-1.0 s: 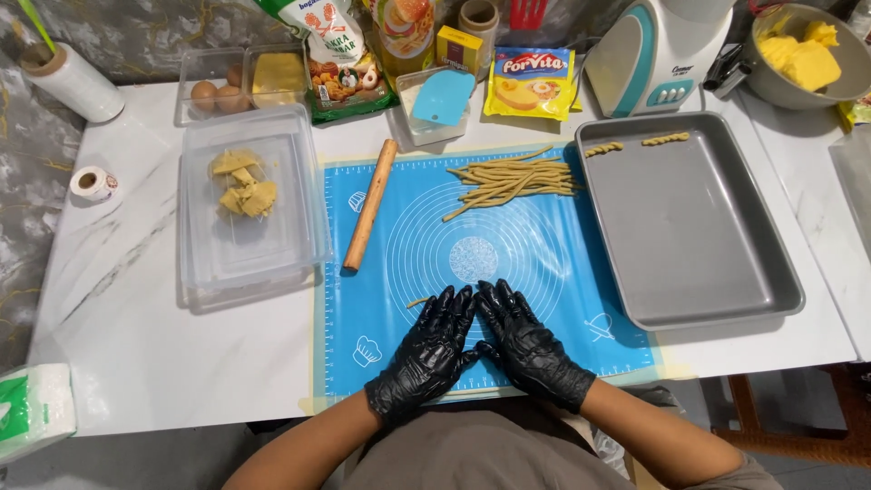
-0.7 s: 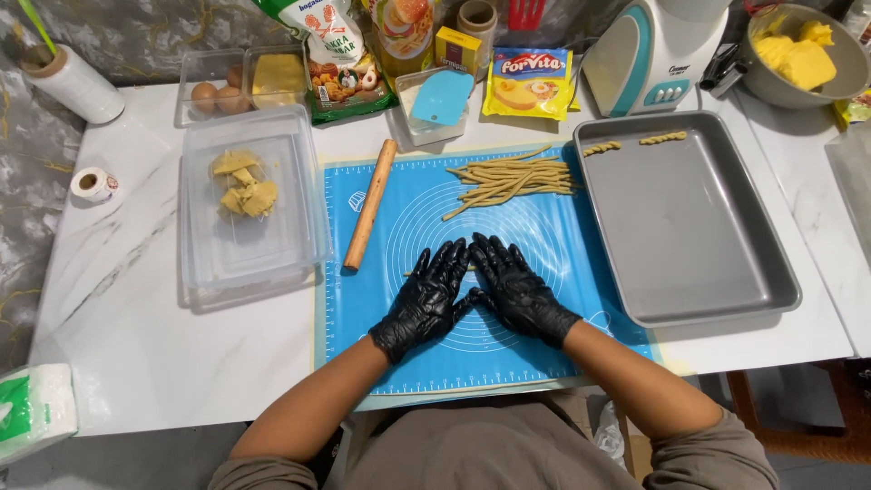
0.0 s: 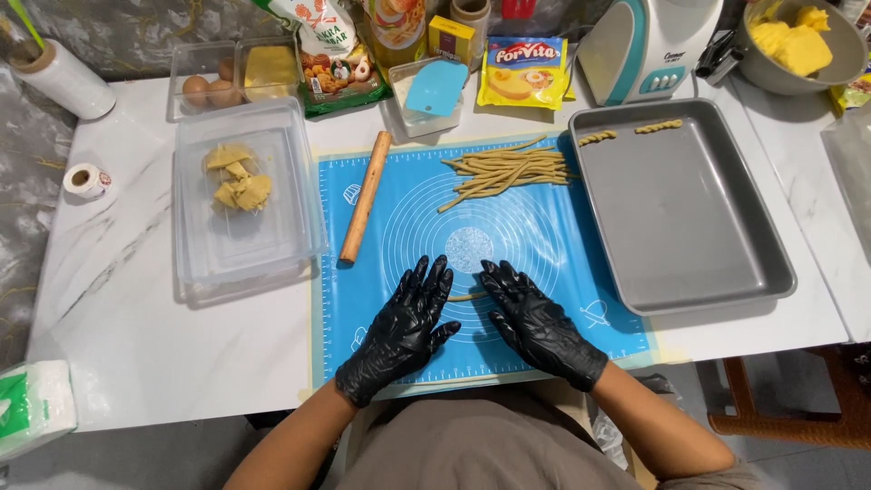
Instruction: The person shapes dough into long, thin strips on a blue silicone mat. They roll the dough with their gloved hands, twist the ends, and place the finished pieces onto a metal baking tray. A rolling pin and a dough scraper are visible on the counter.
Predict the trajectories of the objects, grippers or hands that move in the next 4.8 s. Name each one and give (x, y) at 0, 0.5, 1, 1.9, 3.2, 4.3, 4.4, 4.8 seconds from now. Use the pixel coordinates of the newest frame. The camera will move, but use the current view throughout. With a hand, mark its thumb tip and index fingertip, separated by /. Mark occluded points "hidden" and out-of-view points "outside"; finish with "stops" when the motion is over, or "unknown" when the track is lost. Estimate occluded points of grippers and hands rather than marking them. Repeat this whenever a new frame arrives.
thin dough strip: (464, 297) (467, 323) (472, 328) (466, 292) (468, 284) stops
left hand: (459, 325)/(454, 274) (457, 382)/(466, 331) (425, 342)/(436, 329) (464, 394)/(476, 344) (441, 268)/(463, 244) (439, 244)/(436, 233) (437, 244)/(436, 231) (435, 251)/(435, 242)
right hand: (491, 316)/(478, 273) (487, 370)/(468, 323) (514, 306)/(508, 302) (471, 266)/(448, 236) (484, 351)/(458, 311) (517, 340)/(484, 338) (510, 342)/(484, 335) (488, 325)/(481, 318)

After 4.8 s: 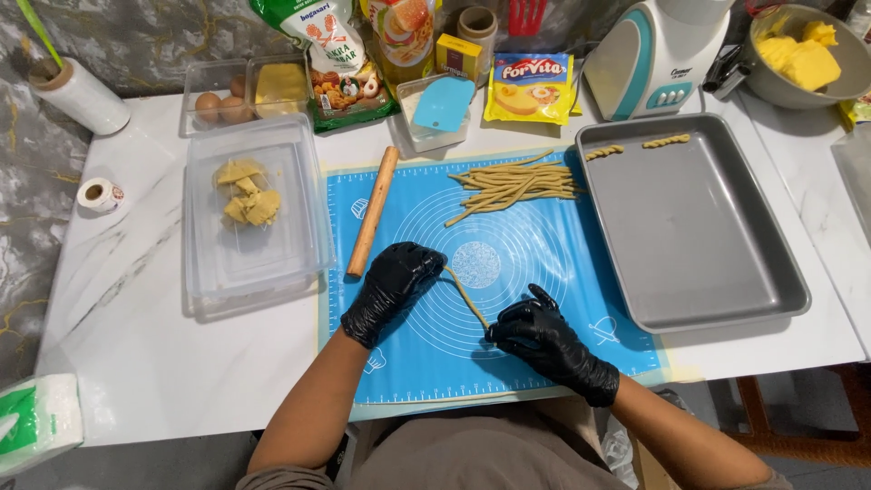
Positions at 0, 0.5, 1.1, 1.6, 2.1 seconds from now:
thin dough strip: (468, 299) (454, 288) (452, 269) (456, 250) (460, 251)
left hand: (441, 269)/(441, 260) (447, 271)/(446, 254) (445, 266)/(442, 254) (434, 248)/(434, 242) (432, 248)/(440, 238)
right hand: (494, 344)/(487, 337) (457, 281)/(458, 266) (459, 246)/(434, 270) (475, 245)/(466, 242) (462, 261)/(461, 234)

